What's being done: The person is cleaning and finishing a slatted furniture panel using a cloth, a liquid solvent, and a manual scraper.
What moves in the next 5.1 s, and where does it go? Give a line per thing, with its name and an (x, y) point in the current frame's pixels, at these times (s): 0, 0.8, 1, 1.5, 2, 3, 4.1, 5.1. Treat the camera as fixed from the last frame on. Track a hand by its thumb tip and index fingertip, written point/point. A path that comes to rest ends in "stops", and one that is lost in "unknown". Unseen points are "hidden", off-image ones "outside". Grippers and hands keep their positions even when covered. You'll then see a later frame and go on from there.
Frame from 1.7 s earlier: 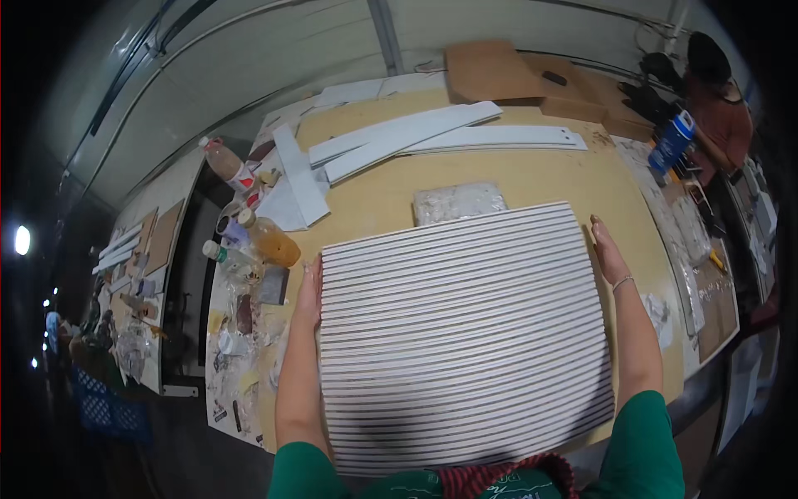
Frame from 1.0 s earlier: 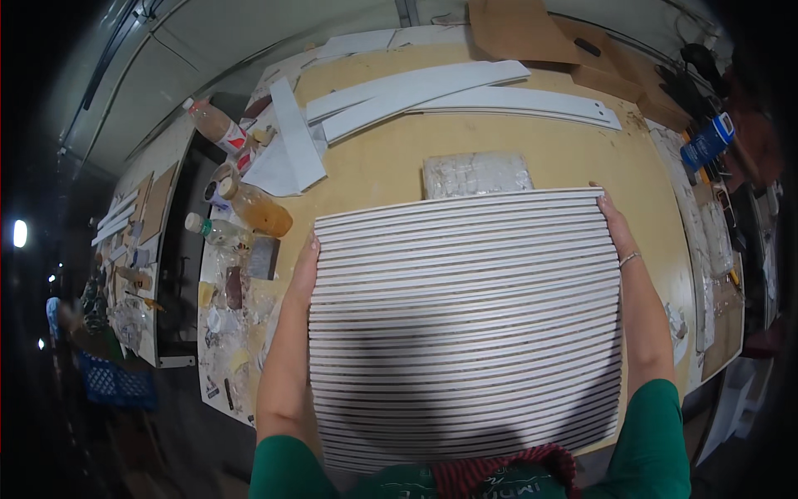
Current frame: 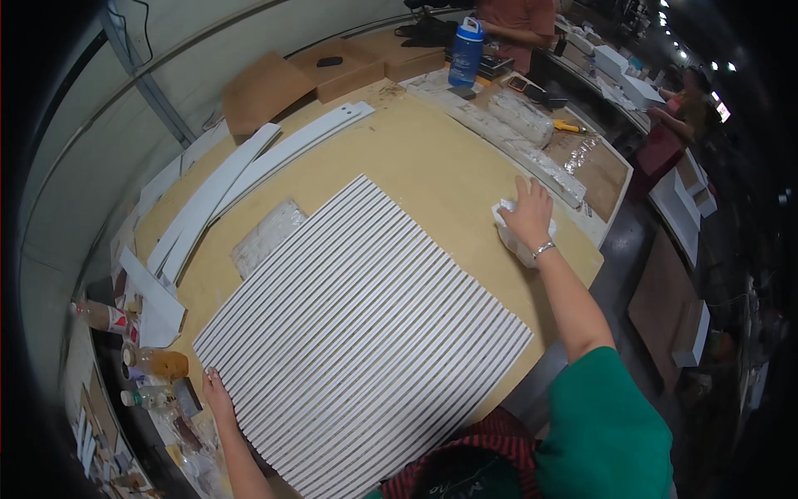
white cloth: (517, 231) (406, 368) (381, 410) (330, 417) (310, 446) (313, 474) (270, 466) (275, 463)
plastic bottle of amber liquid: (160, 363) (160, 363) (160, 363) (160, 363) (160, 363) (160, 363) (203, 439) (216, 436)
left hand: (212, 370)/(211, 365) (352, 403)/(341, 380) (303, 442)/(304, 431) (213, 479)/(203, 455) (251, 475)/(241, 445) (292, 487)/(288, 475) (249, 476)/(230, 461) (246, 470)/(242, 455)
right hand: (508, 209)/(517, 182) (435, 319)/(408, 309) (455, 300)/(437, 299) (459, 244)/(451, 236) (353, 426)/(311, 392) (199, 394)/(198, 379) (222, 434)/(193, 419) (231, 416)/(215, 416)

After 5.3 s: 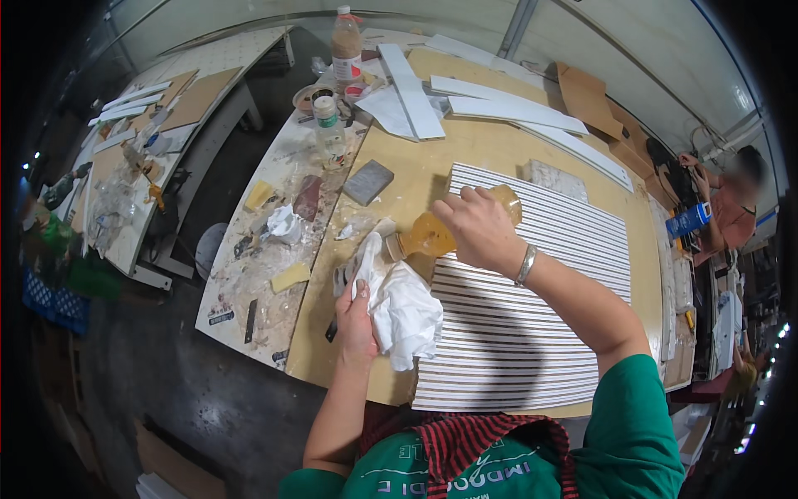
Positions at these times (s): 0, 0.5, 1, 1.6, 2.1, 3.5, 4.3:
white cloth: (398, 306) (394, 307) (376, 323) (406, 317) (564, 365) (562, 378) (560, 374)
plastic bottle of amber liquid: (449, 227) (413, 206) (411, 175) stops
left hand: (362, 281)/(375, 268) (356, 286)/(365, 270) (330, 307)/(332, 292) (395, 304)/(391, 273) (589, 384)/(605, 365) (590, 412)/(608, 377) (588, 394)/(606, 373)
right hand: (459, 231)/(446, 215) (436, 219)/(427, 187) (398, 195)/(411, 158) (626, 360)/(649, 336) (584, 396)/(609, 355) stops

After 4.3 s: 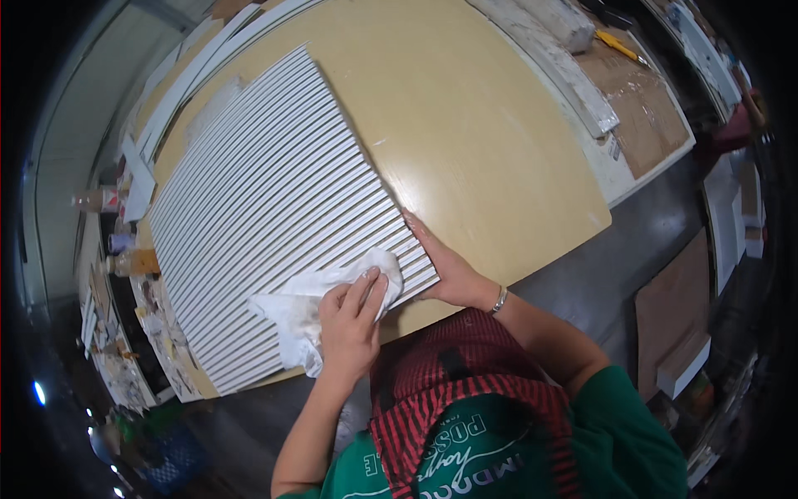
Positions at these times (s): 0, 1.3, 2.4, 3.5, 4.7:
white cloth: (318, 306) (167, 275) stops
thin metal scraper blade: hidden hidden (286, 328) (425, 269) (385, 268)
left hand: (392, 303)/(398, 261) (158, 300)/(149, 293) (294, 340)/(288, 336) (413, 282)/(411, 276) (387, 278)/(381, 269)
right hand: (405, 291)/(405, 217) (446, 280)/(455, 199) (417, 279)/(419, 216) (427, 284)/(406, 226) (425, 280)/(406, 223)

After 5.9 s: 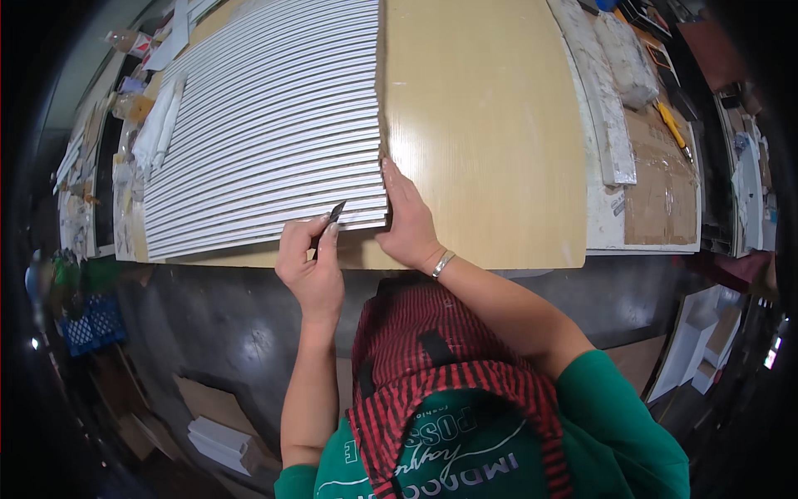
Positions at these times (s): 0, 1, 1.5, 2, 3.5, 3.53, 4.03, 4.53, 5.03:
thin metal scraper blade: (332, 218) (277, 207) (388, 208) (380, 219) (357, 202) (347, 201) (366, 225) (371, 236) (269, 187)
left hand: (328, 226)/(323, 223) (283, 215)/(280, 212) (373, 220)/(374, 218) (376, 225)/(373, 223) (347, 209)/(343, 208) (344, 209)/(340, 208) (366, 228)/(364, 230) (370, 243)/(369, 240) (274, 198)/(270, 198)
right hand: (380, 226)/(386, 160) (387, 222)/(394, 157) (385, 234)/(387, 167) (391, 238)/(384, 176) unknown

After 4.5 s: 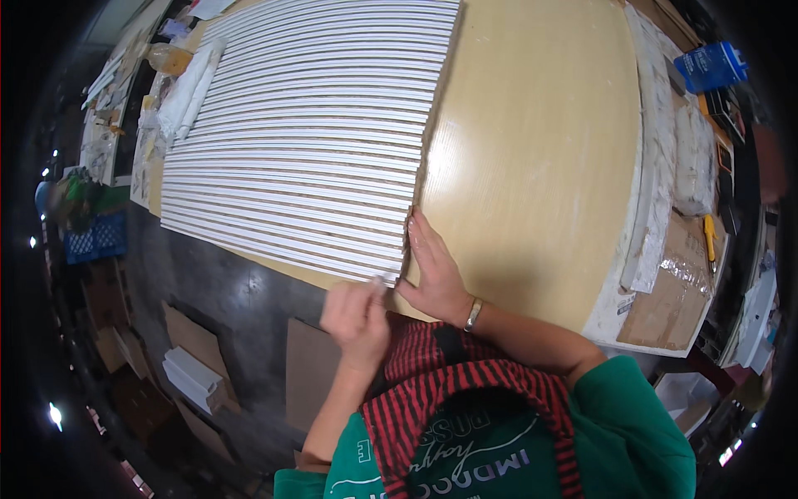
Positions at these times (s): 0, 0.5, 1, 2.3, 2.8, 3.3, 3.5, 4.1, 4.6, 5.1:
thin metal scraper blade: (382, 282) (292, 200) (353, 149) (419, 103) (408, 81) (403, 80) (401, 76) (416, 79) (400, 77) (411, 82)
left hand: (379, 287)/(378, 286) (295, 213)/(291, 213) (358, 162)/(358, 165) (406, 109)/(404, 107) (401, 91)/(399, 88) (399, 90)/(395, 87) (401, 85)/(397, 82) (417, 90)/(416, 86) (405, 91)/(403, 88) (412, 95)/(409, 93)
right hand: (397, 278)/(411, 218) (393, 280)/(414, 219) (394, 285)/(409, 225) (393, 292)/(408, 229) (393, 296)/(406, 233) (392, 294)/(406, 236) (392, 294)/(405, 236) (454, 122)/(462, 78) (446, 113)/(452, 72) unknown

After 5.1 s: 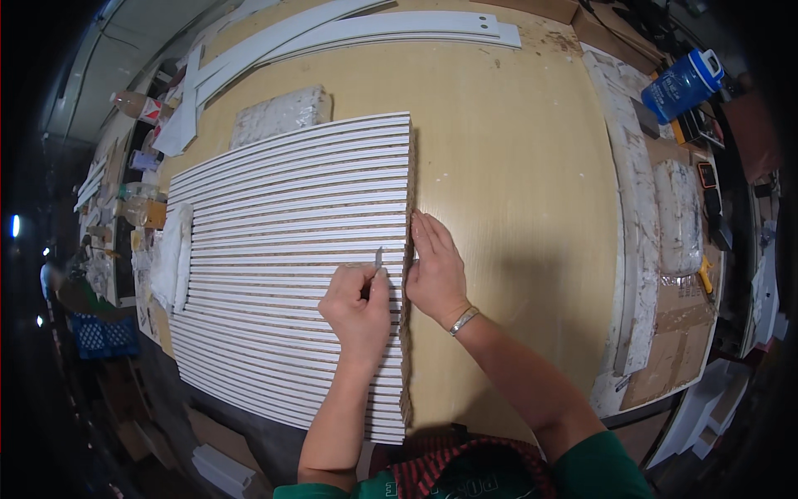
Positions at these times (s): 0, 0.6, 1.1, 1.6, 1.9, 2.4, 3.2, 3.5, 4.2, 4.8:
thin metal scraper blade: (378, 259) (406, 251) (409, 229) (392, 214) (389, 213) (382, 215) (406, 219) (406, 220) (389, 207) (404, 219)
left hand: (382, 273)/(379, 273) (402, 266)/(397, 266) (397, 233)/(392, 230) (390, 226)/(386, 224) (385, 226)/(382, 225) (382, 226)/(378, 224) (397, 229)/(394, 225) (390, 230)/(396, 216) (372, 231)/(388, 210) (376, 234)/(392, 216)

